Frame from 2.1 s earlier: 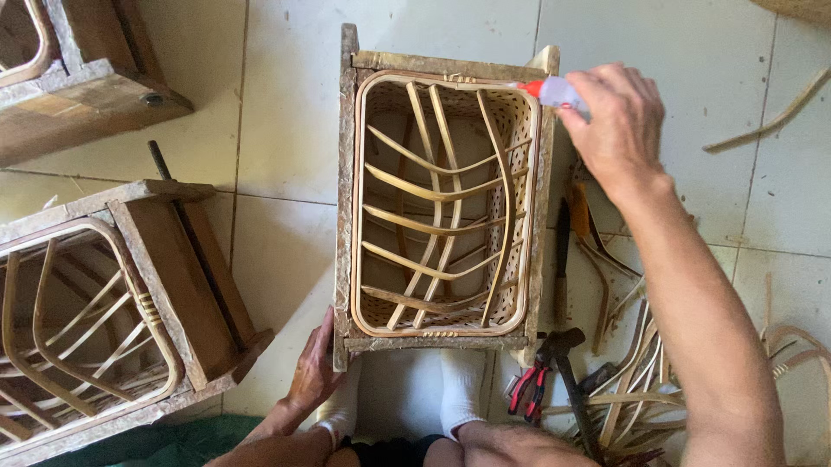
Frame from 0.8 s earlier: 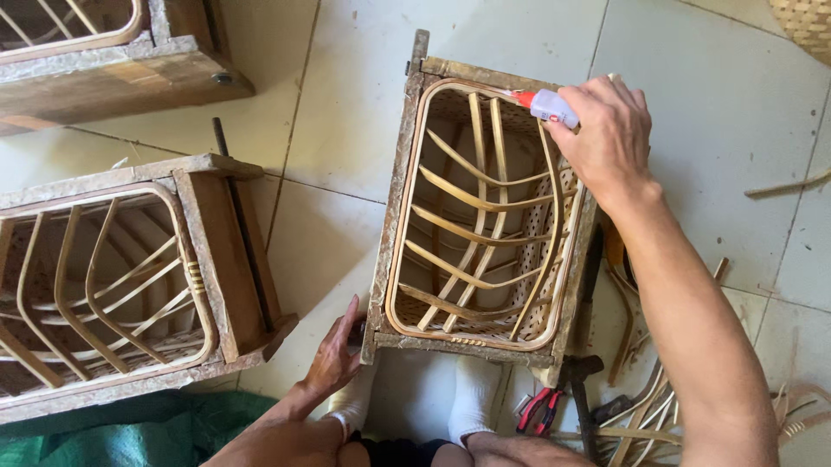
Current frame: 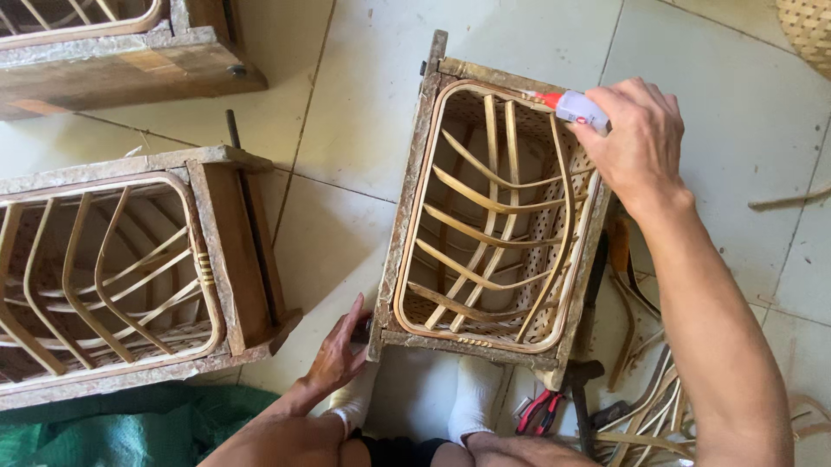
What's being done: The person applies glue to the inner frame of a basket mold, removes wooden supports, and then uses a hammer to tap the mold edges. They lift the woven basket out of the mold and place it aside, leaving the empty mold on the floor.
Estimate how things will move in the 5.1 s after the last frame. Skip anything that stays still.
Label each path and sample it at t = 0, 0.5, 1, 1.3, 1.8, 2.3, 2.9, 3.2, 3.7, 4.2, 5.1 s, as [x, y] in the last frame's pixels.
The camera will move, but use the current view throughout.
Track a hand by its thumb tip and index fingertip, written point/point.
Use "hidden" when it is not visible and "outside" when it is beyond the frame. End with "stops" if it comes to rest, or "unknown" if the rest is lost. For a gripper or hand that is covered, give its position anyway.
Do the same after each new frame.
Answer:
small glue bottle with red nozzle: [574, 108] [529, 87] [518, 74] [476, 87] [441, 67] [427, 96] [411, 129] [417, 107] [397, 181] [397, 167] [431, 256]
wooden mold with woven basket: [493, 218] [493, 218] [494, 215] [488, 201] [476, 176] stops
left hand: [379, 345]/[358, 296] [379, 344]/[360, 293] [356, 328]/[372, 280] [361, 322]/[356, 265] [355, 330]/[325, 281] [350, 324]/[327, 288] [345, 322]/[330, 293] [344, 322]/[329, 295] [350, 320]/[333, 288] [347, 323]/[330, 292] [345, 327]/[332, 304]
right hand: [571, 125]/[589, 107] [541, 106]/[547, 82] [535, 78]/[536, 62] [489, 75]/[487, 67] [456, 37]/[448, 40] unknown

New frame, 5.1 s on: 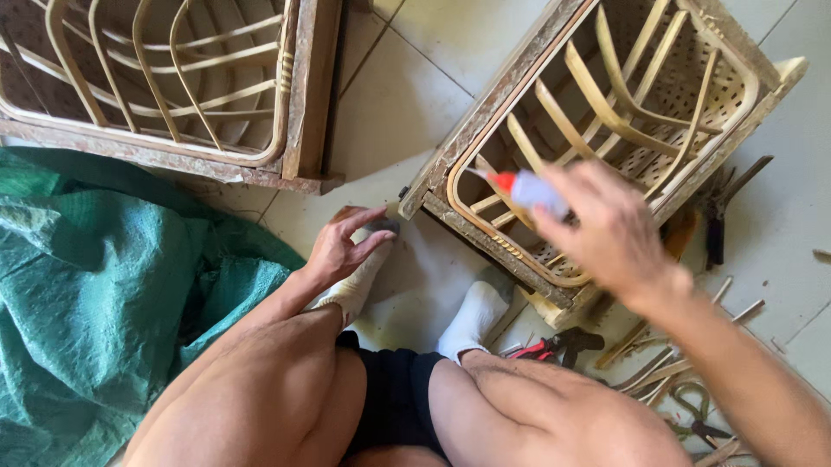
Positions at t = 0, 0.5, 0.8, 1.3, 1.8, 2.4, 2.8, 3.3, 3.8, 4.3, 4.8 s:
small glue bottle with red nozzle: [531, 192] [500, 248] [513, 256] [537, 274] [576, 295] [606, 283] outside [696, 223] [699, 217] [717, 203] [697, 203]
left hand: [388, 236]/[383, 208] [388, 236]/[385, 212] [388, 236]/[386, 210] [390, 237]/[388, 212] [391, 243]/[391, 219] [395, 244]/[396, 222] [385, 244]/[386, 226] [335, 225]/[328, 215] [321, 225]/[312, 217] [314, 217]/[303, 209] [266, 215]/[257, 207]
right hand: [533, 210]/[540, 173] [498, 260]/[513, 242] [513, 266]/[527, 249] [534, 282]/[545, 263] [567, 307]/[577, 283] [592, 297]/[603, 270] [774, 238]/[792, 232] [670, 231]/[648, 225] [679, 219]/[654, 223] [697, 201]/[669, 208] [683, 209]/[662, 208]

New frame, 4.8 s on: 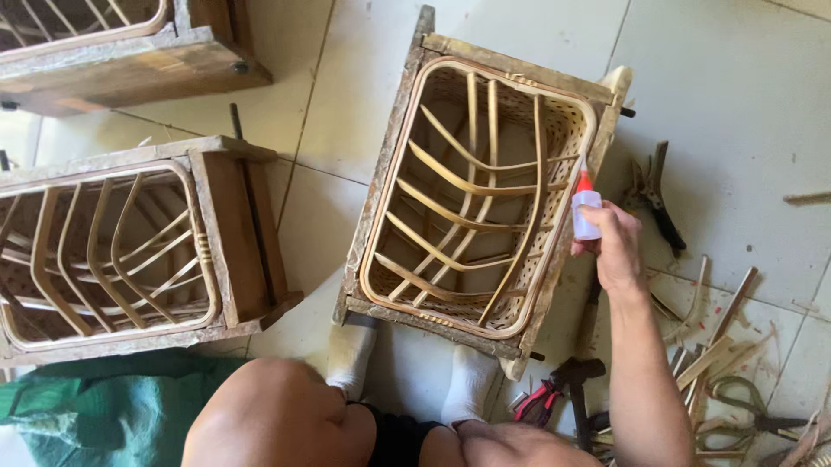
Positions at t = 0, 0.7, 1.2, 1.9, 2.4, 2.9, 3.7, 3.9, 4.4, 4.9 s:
small glue bottle with red nozzle: [586, 211] [741, 218] [677, 228] stops
wooden mold with woven basket: [478, 201] [478, 201] [478, 201] [459, 210] [474, 188] [438, 145] [364, 142] [347, 146] [185, 228] [171, 239]
wooden mold with woven basket: [119, 257] [119, 257] [90, 272] [74, 225] [58, 109] [51, 26] [23, 3] stops
left hand: [251, 356]/[247, 349] [218, 322]/[218, 319] [85, 338]/[107, 323] [50, 292]/[69, 279] [10, 174]/[42, 205] [32, 87]/[60, 95] [265, 232]/[249, 214] [259, 237]/[239, 216] [60, 304]/[98, 300] outside
right hand: [591, 213]/[579, 214] [706, 208]/[736, 206] [653, 242]/[684, 240] [556, 255]/[539, 245] [567, 236]/[556, 227] [492, 220]/[507, 210] [500, 115]/[507, 104] [477, 135]/[493, 140] [308, 277]/[326, 212] [323, 311]/[323, 251]

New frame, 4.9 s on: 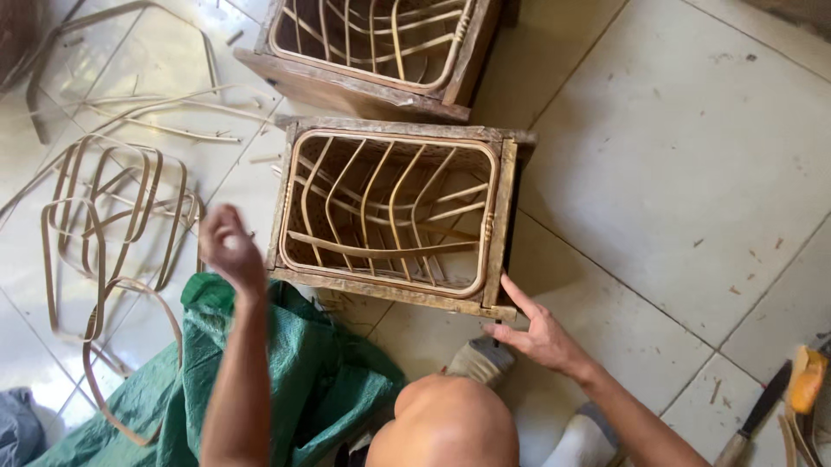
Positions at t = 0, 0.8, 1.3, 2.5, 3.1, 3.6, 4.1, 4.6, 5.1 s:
wooden mold with woven basket: [387, 214] [373, 217] [268, 215] stops
wooden mold with woven basket: [363, 42] [363, 42] [363, 42] [363, 42] [363, 42] outside outside outside outside
pruning shears with orange and black handles: [808, 374] [808, 374] [802, 370] [797, 435] stops
left hand: [246, 209]/[240, 204] [489, 367]/[493, 339] [406, 349]/[417, 345] [525, 181]/[525, 155] outside outside outside outside [637, 11]/outside
right hand: [491, 328]/[503, 272] [756, 423]/[827, 423] [792, 391]/outside [699, 398]/[741, 370] [681, 191]/[707, 165] [686, 140]/[726, 131] [683, 139]/[728, 127] [686, 136]/[732, 124] [683, 133]/[733, 118]

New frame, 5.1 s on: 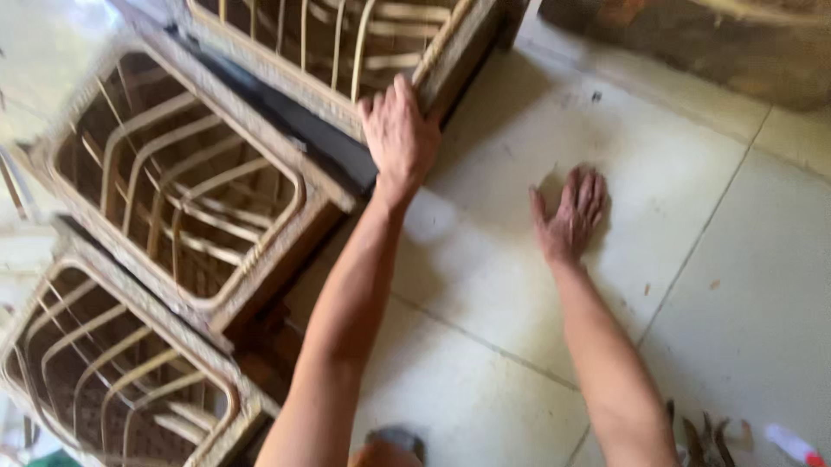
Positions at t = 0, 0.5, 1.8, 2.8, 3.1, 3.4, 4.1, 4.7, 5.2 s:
wooden mold with woven basket: [331, 36] [348, 85] [460, 248] [572, 371] [567, 357] [573, 350] [577, 349] [572, 337] [578, 334]
bunch of short bamboo support strips: [318, 36] [318, 36] [318, 36] [561, 328] [558, 303] [564, 296] [567, 295] [563, 357] [548, 364]
left hand: [438, 107]/[410, 95] [437, 179]/[409, 162] [469, 377]/[457, 358] [484, 367]/[447, 297] [471, 357]/[454, 288] [473, 354]/[455, 289] [476, 352]/[456, 294] [479, 348]/[458, 292] [480, 362]/[455, 300]
right hand: [531, 194]/[572, 171] [575, 179]/[616, 144] [629, 371]/[654, 328] [568, 295]/[578, 258] [558, 228]/[568, 239] [540, 266]/[549, 265] [546, 308]/[564, 306] [558, 351]/[557, 349] [521, 357]/[523, 355]

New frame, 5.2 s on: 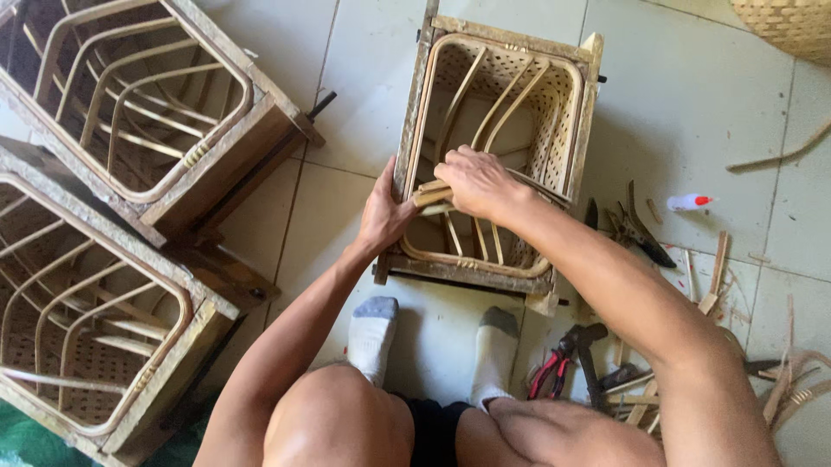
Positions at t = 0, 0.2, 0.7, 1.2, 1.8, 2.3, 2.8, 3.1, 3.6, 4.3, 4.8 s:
wooden mold with woven basket: [491, 158] [491, 158] [491, 158] [491, 158] [500, 143] [495, 158] [484, 163] [477, 175] [486, 165] [489, 185] [498, 168]
bunch of short bamboo support strips: [474, 192] [473, 194] [455, 210] [444, 221] [450, 217] [710, 308] [708, 317] stops
bunch of long bamboo support strips: [487, 114] [487, 114] [487, 114] [487, 114] [487, 114] [487, 114] [487, 114] [462, 172] [505, 157] [495, 164] [468, 149]
left hand: [421, 199]/[391, 158] [404, 209]/[378, 165] [319, 337]/[311, 332] [324, 336]/[308, 322] [431, 237]/[379, 181] [454, 283]/[439, 256] [450, 291]/[428, 266] [435, 120]/[408, 72] [433, 112]/[414, 56] [445, 90]/[414, 60] [434, 74]/[414, 58]
right hand: [452, 189]/[453, 187] [444, 206]/[454, 188] [449, 208]/[446, 203] [427, 225]/[441, 219] [434, 210]/[443, 213] [668, 314]/[698, 307] [558, 143]/[552, 141] [524, 82]/[518, 97] [553, 63]/[531, 74] [509, 63]/[497, 80] [480, 47]/[466, 62]

